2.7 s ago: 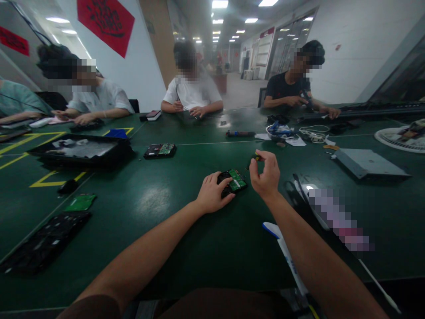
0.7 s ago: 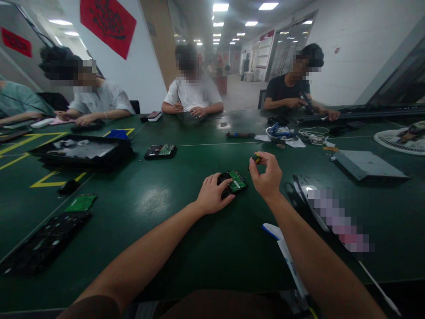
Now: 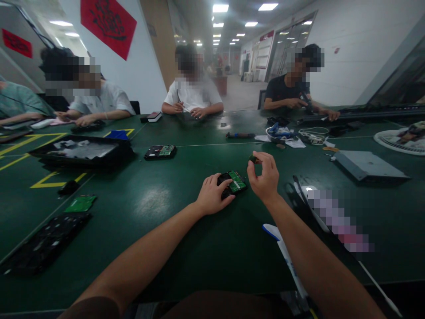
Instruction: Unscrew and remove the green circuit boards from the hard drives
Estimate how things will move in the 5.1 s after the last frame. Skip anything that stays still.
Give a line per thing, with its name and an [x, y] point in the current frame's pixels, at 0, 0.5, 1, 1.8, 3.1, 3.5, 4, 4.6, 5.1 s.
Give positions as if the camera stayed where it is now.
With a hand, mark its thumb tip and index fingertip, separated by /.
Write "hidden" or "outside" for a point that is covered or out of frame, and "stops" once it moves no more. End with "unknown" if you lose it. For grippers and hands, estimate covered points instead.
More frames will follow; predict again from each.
left hand: [233, 196]/[232, 180] [233, 197]/[232, 180] [233, 196]/[232, 180] [233, 197]/[232, 180] [233, 197]/[232, 180] [233, 197]/[232, 180] [232, 200]/[229, 171] [234, 195]/[237, 182] [243, 204]/[241, 182]

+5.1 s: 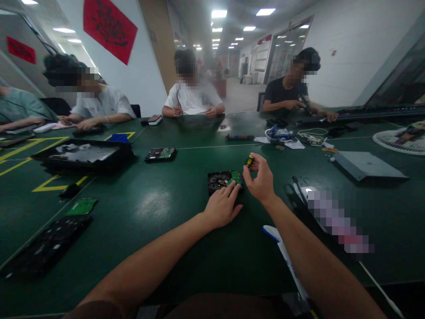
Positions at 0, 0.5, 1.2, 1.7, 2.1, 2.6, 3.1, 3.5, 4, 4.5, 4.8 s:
black and yellow screwdriver: [248, 165] [247, 164] [244, 165] [245, 165] [244, 164] [239, 166] stops
left hand: [242, 205]/[241, 184] [237, 200]/[237, 182] [232, 196]/[236, 183] [236, 191]/[232, 181] [235, 188]/[231, 181] [230, 191]/[229, 181] stops
right hand: [245, 167]/[251, 153] [245, 167]/[251, 153] [245, 168]/[247, 154] [244, 167]/[248, 154] [244, 167]/[248, 152] [238, 170]/[242, 154] stops

